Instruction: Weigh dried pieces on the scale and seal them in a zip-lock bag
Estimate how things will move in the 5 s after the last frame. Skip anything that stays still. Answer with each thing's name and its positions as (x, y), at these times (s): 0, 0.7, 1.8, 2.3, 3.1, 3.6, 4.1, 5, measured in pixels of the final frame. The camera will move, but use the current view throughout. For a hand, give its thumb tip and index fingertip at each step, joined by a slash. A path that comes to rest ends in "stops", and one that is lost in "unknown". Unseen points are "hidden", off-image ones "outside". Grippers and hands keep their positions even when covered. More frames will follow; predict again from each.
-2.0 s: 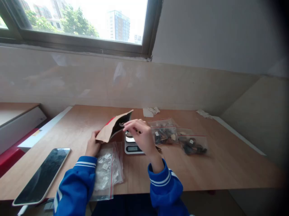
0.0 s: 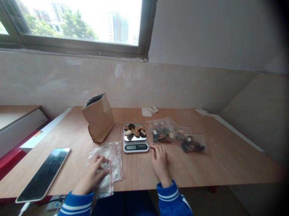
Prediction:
clear zip-lock bag with red seal: (105, 169) (103, 170) (112, 137) (113, 138) stops
left hand: (109, 169)/(109, 164) (112, 172)/(111, 163) (111, 137)/(108, 138) (102, 137)/(105, 136) (104, 135)/(108, 134) (105, 136)/(108, 135) (108, 136)/(111, 134) (110, 136)/(111, 134)
right hand: (153, 151)/(150, 148) (153, 152)/(149, 149) (142, 142)/(142, 133) (137, 133)/(138, 124) (136, 133)/(137, 129) (136, 131)/(138, 130) unknown

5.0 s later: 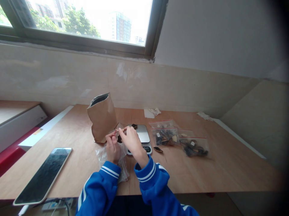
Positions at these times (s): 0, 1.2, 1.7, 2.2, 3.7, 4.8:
clear zip-lock bag with red seal: (118, 139) (118, 139) (118, 139) (117, 140) (133, 146) (145, 160)
handful of brown and tan dried pieces: hidden (118, 141) (118, 143) (118, 142) (136, 149) (148, 166)
dark dried piece: (135, 127) (134, 128) (135, 128) (122, 125) hidden hidden

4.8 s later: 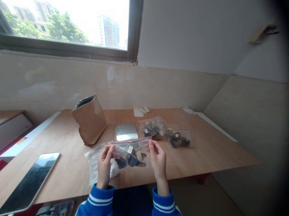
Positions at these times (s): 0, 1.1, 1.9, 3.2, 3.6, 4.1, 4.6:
left hand: (114, 147)/(115, 147) (113, 149)/(114, 147) (113, 150)/(114, 149) (116, 152)/(117, 151) stops
right hand: (151, 143)/(147, 143) (147, 146)/(144, 144) (147, 145)/(145, 144) (145, 146)/(143, 145) (142, 147)/(139, 147) stops

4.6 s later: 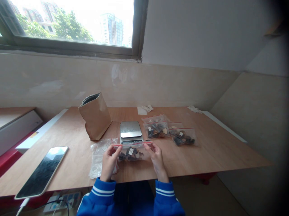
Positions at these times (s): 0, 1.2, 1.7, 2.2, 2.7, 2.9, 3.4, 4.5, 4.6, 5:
left hand: (122, 147)/(122, 146) (123, 149)/(124, 149) (126, 150)/(126, 149) (127, 150)/(127, 149) (129, 151)/(130, 150) (129, 151)/(130, 150) (129, 150)/(130, 149) (130, 152)/(131, 153) (130, 152)/(131, 153) (129, 151)/(130, 150)
right hand: (145, 145)/(144, 144) (142, 147)/(141, 145) (139, 148)/(139, 147) (140, 148)/(139, 148) (137, 149)/(136, 150) (137, 149)/(137, 151) (139, 149)/(139, 147) (137, 151)/(135, 151) (136, 151)/(134, 151) (134, 149)/(133, 150)

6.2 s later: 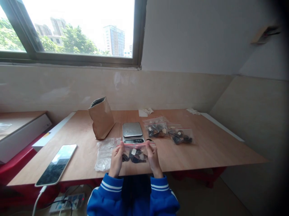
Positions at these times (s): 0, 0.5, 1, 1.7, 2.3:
brown paper pouch: (102, 119) (102, 119) (102, 119) (102, 119) (107, 117)
clear zip-lock bag with red seal: (135, 154) (139, 155) (152, 145) (163, 136) (163, 136)
handful of brown and tan dried pieces: (135, 157) (139, 158) (152, 148) (162, 139) (165, 139)
left hand: (124, 142)/(131, 148) (121, 141)/(134, 145) (111, 141)/(120, 141) (106, 135)/(90, 128) (107, 132)/(102, 125)
right hand: (150, 141)/(137, 146) (159, 139)/(146, 144) unknown

